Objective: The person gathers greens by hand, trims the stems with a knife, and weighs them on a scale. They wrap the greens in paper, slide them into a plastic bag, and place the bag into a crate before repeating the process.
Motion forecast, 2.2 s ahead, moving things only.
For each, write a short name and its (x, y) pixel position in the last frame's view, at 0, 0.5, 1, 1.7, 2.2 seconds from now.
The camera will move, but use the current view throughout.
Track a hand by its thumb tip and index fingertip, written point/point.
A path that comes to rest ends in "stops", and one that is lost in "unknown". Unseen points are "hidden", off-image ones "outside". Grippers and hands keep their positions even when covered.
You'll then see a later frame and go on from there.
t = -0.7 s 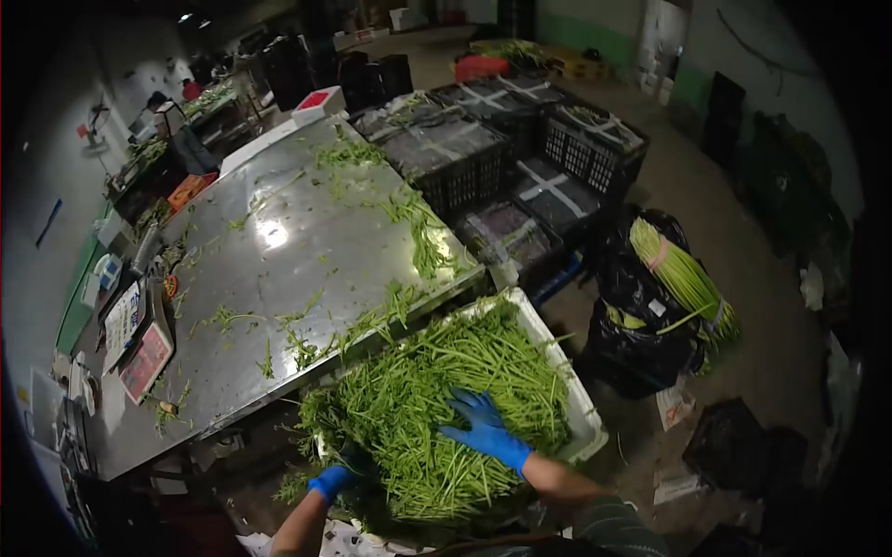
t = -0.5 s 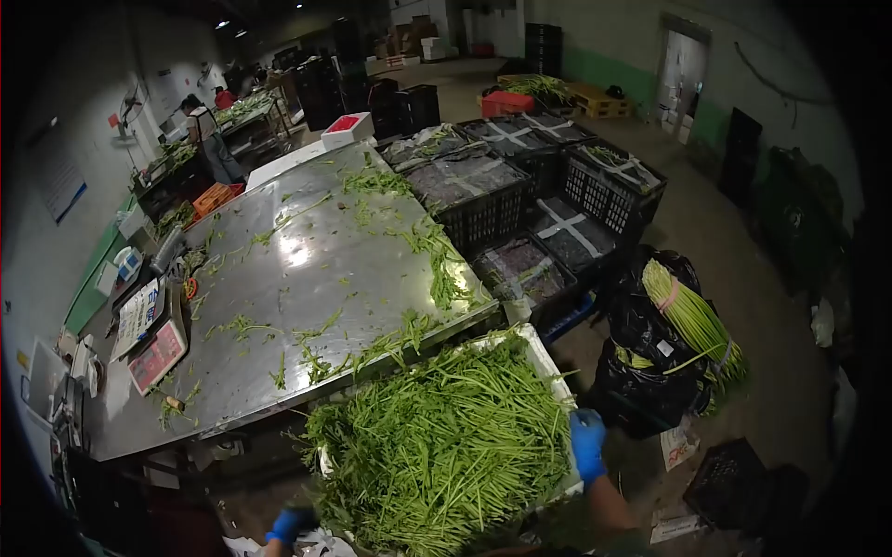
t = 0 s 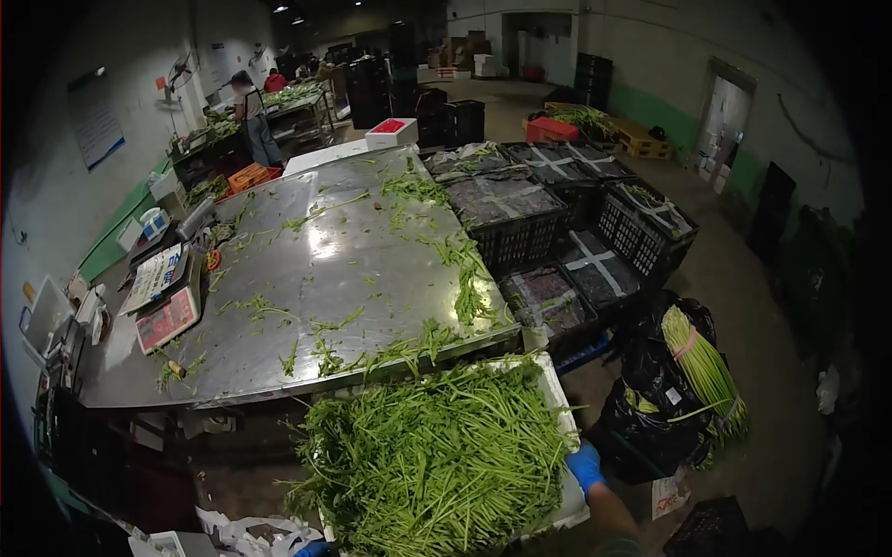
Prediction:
white foam box of leafy greens: (443, 460) (440, 459) (436, 463) (462, 530) outside
left hand: (333, 530)/(331, 529) (332, 514)/(329, 512) (339, 504)/(341, 493) (320, 481)/(332, 470) (327, 493)/(352, 485)
right hand: (568, 454)/(575, 442) (563, 452)/(571, 443) (567, 448)/(573, 445) (585, 541)/(595, 535) unknown

